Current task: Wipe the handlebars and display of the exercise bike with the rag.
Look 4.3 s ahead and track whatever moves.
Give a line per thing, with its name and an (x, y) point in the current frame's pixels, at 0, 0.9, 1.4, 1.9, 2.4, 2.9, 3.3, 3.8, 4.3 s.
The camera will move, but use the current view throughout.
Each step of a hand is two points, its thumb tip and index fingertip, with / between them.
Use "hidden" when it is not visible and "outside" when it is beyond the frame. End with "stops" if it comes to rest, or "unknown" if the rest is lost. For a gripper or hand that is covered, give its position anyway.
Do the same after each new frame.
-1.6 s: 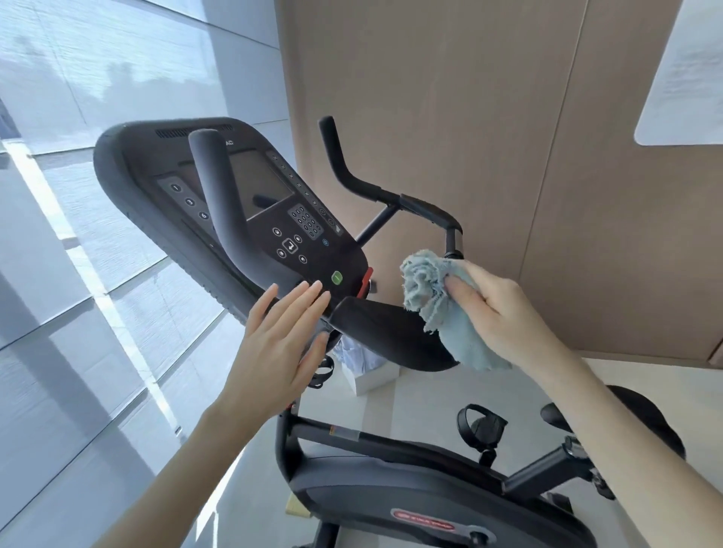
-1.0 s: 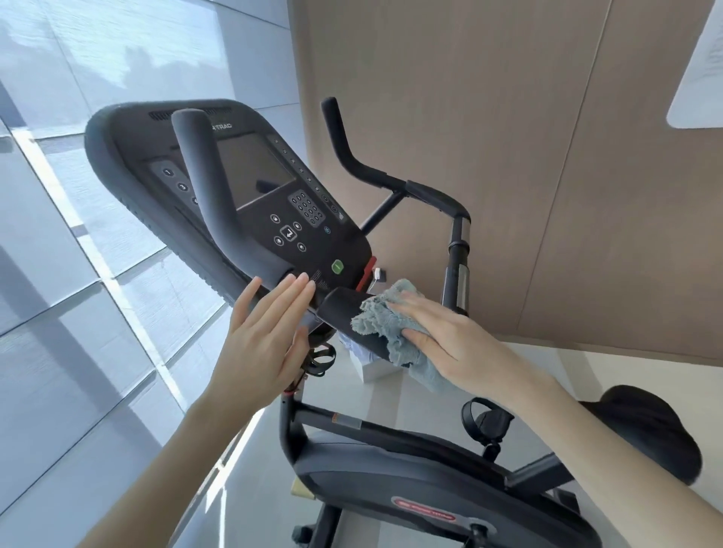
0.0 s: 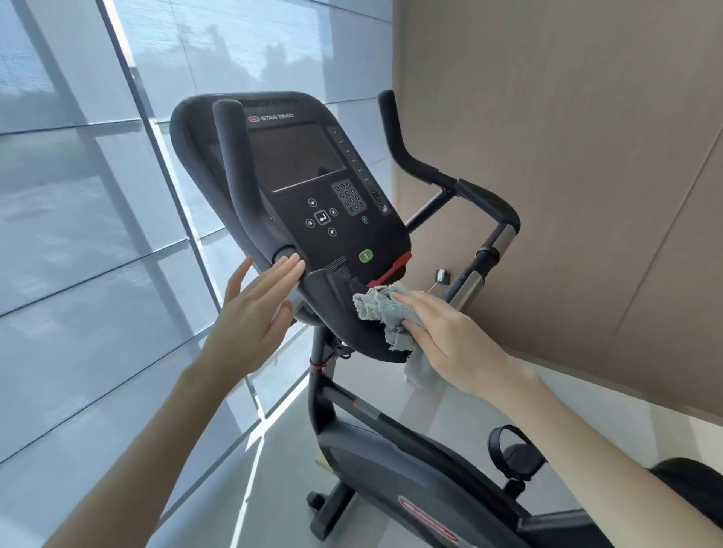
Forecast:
pale blue-green rag: (393, 321) (310, 298) (393, 336) (328, 285) (387, 311) (329, 289) (373, 330) (481, 340) (427, 337)
left hand: (283, 296)/(301, 265) (249, 304)/(270, 276) (275, 308)/(295, 280) (264, 304)/(285, 274) (276, 301)/(295, 270) (246, 297)/(268, 254) (287, 317)/(316, 286) (352, 344)/(359, 318) (356, 356)/(358, 320)
right hand: (404, 320)/(392, 290) (312, 311)/(291, 277) (403, 351)/(390, 312) (324, 270)/(312, 248) (391, 304)/(385, 279) (308, 307)/(309, 273) (366, 365)/(346, 351) (485, 343)/(467, 326) (437, 353)/(416, 327)

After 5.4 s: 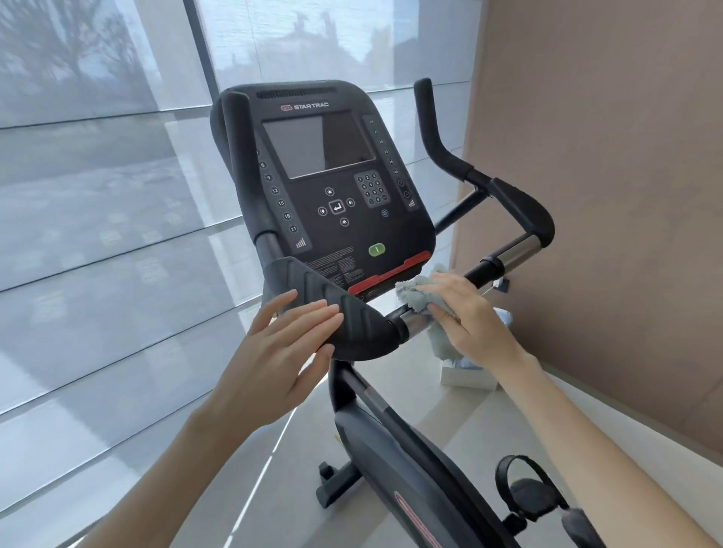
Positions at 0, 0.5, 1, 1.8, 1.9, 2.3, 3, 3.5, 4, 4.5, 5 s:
pale blue-green rag: (429, 303) (411, 316) (413, 312) (445, 301) (443, 301) (442, 307) (449, 298) (435, 304) (427, 311) (458, 294) (440, 302)
left hand: (327, 341)/(336, 319) (355, 348)/(352, 331) (371, 362)/(356, 333) (381, 382)/(365, 338) (383, 381)/(365, 339) (376, 379)/(362, 339) (370, 377)/(357, 340) (370, 358)/(360, 330) (370, 358)/(360, 330) (379, 354)/(362, 330) (374, 357)/(363, 330)
right hand: (430, 306)/(421, 288) (412, 303)/(402, 298) (398, 320)/(393, 302) (422, 315)/(434, 289) (422, 314)/(434, 288) (423, 317)/(429, 290) (439, 308)/(433, 285) (419, 278)/(425, 296) (415, 298)/(404, 291) (451, 276)/(441, 282) (415, 271)/(425, 293)

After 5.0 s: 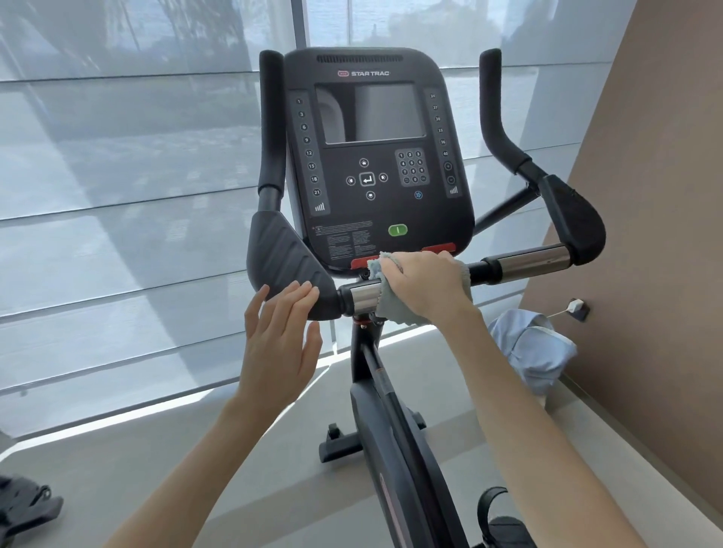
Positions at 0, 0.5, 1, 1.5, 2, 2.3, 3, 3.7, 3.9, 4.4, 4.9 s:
pale blue-green rag: (409, 288) (415, 287) (388, 291) (406, 287) (443, 276) (454, 271) (472, 274) (442, 277) (407, 285) (450, 282) (360, 286)
right hand: (389, 250)/(397, 276) (397, 286)/(396, 264) (365, 281)/(374, 263) (388, 282)/(418, 273) (425, 269)/(456, 276) (437, 263)/(470, 269) (459, 246)/(463, 243) (438, 255)/(435, 261) (401, 257)/(401, 276) (448, 253)/(444, 259) (332, 260)/(342, 280)

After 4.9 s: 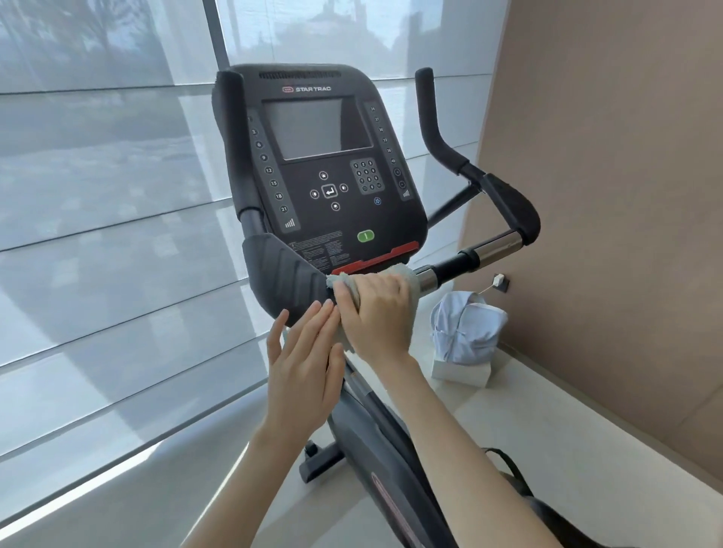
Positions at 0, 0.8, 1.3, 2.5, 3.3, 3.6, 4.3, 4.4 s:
pale blue-green rag: (373, 294) (358, 370) outside outside outside (656, 220) (503, 178) (491, 173)
left hand: (333, 334)/(338, 308) (289, 397)/(294, 352) (634, 539)/(628, 505) outside outside/(714, 276) (654, 239)/(626, 234) (502, 182)/(486, 177) (494, 176)/(477, 171)
right hand: (347, 274)/(350, 292) (359, 379)/(351, 355) outside outside outside (659, 222)/(652, 214) (502, 171)/(493, 168) (489, 166)/(481, 163)

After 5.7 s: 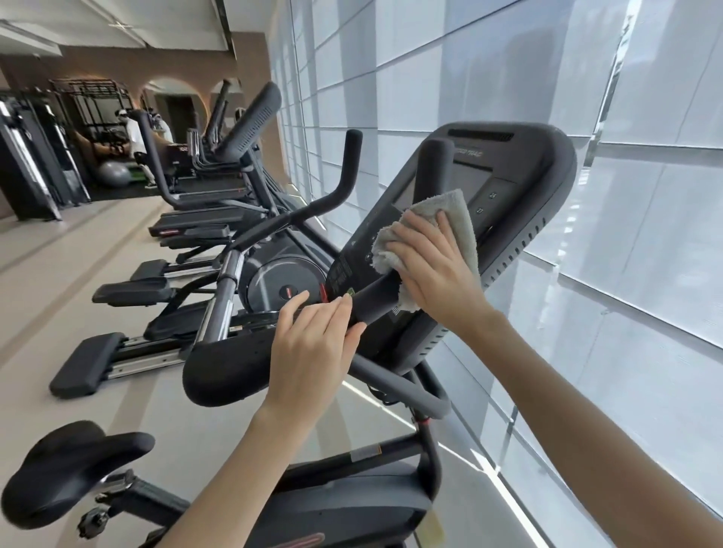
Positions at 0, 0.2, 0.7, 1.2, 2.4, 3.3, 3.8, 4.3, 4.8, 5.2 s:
pale blue-green rag: (427, 240) (440, 192) (420, 232) (409, 247) (418, 155) (404, 259) (412, 183) (376, 281) (370, 287) (454, 213)
left hand: (355, 318)/(343, 298) (356, 318)/(343, 296) (351, 320)/(343, 298) (354, 318)/(343, 297) (351, 317)/(342, 296) (347, 315)/(342, 297) (345, 324)/(343, 303) (330, 342)/(330, 320) (322, 344)/(326, 321) (334, 342)/(335, 311)
right hand: (400, 253)/(395, 244) (397, 203)/(395, 197) (410, 244)/(398, 223) (403, 255)/(399, 227) (417, 169)/(442, 114) (395, 266)/(414, 225) (396, 187)/(405, 164) (352, 291)/(353, 285) (365, 291)/(365, 275) (469, 194)/(463, 168)

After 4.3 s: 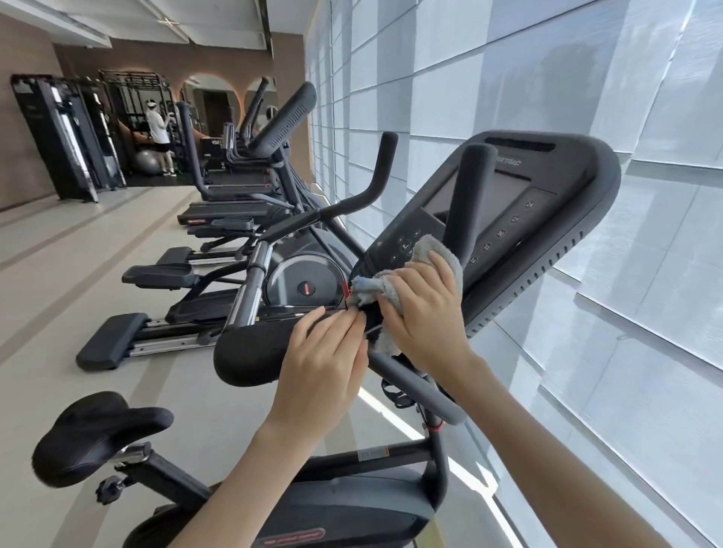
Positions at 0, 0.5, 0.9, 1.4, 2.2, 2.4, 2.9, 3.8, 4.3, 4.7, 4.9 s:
pale blue-green rag: (409, 280) (402, 286) (496, 218) (437, 263) (457, 205) (442, 266) (354, 304) (296, 325) (281, 312) (404, 213) (436, 215)
left hand: (360, 336)/(361, 314) (353, 337)/(357, 316) (363, 337)/(367, 306) (372, 336)/(372, 312) (361, 338)/(362, 312) (339, 341)/(342, 314) (243, 355)/(259, 329) (201, 359)/(229, 345) (203, 357)/(230, 347) (217, 334)/(243, 328) (214, 329)/(244, 332)
right hand: (385, 288)/(385, 282) (397, 289)/(397, 274) (515, 200)/(510, 175) (432, 274)/(452, 235) (456, 222)/(473, 178) (424, 268)/(435, 242) (338, 316)/(342, 299) (293, 333)/(297, 309) (280, 307)/(282, 290) (396, 230)/(399, 207) (421, 227)/(430, 225)

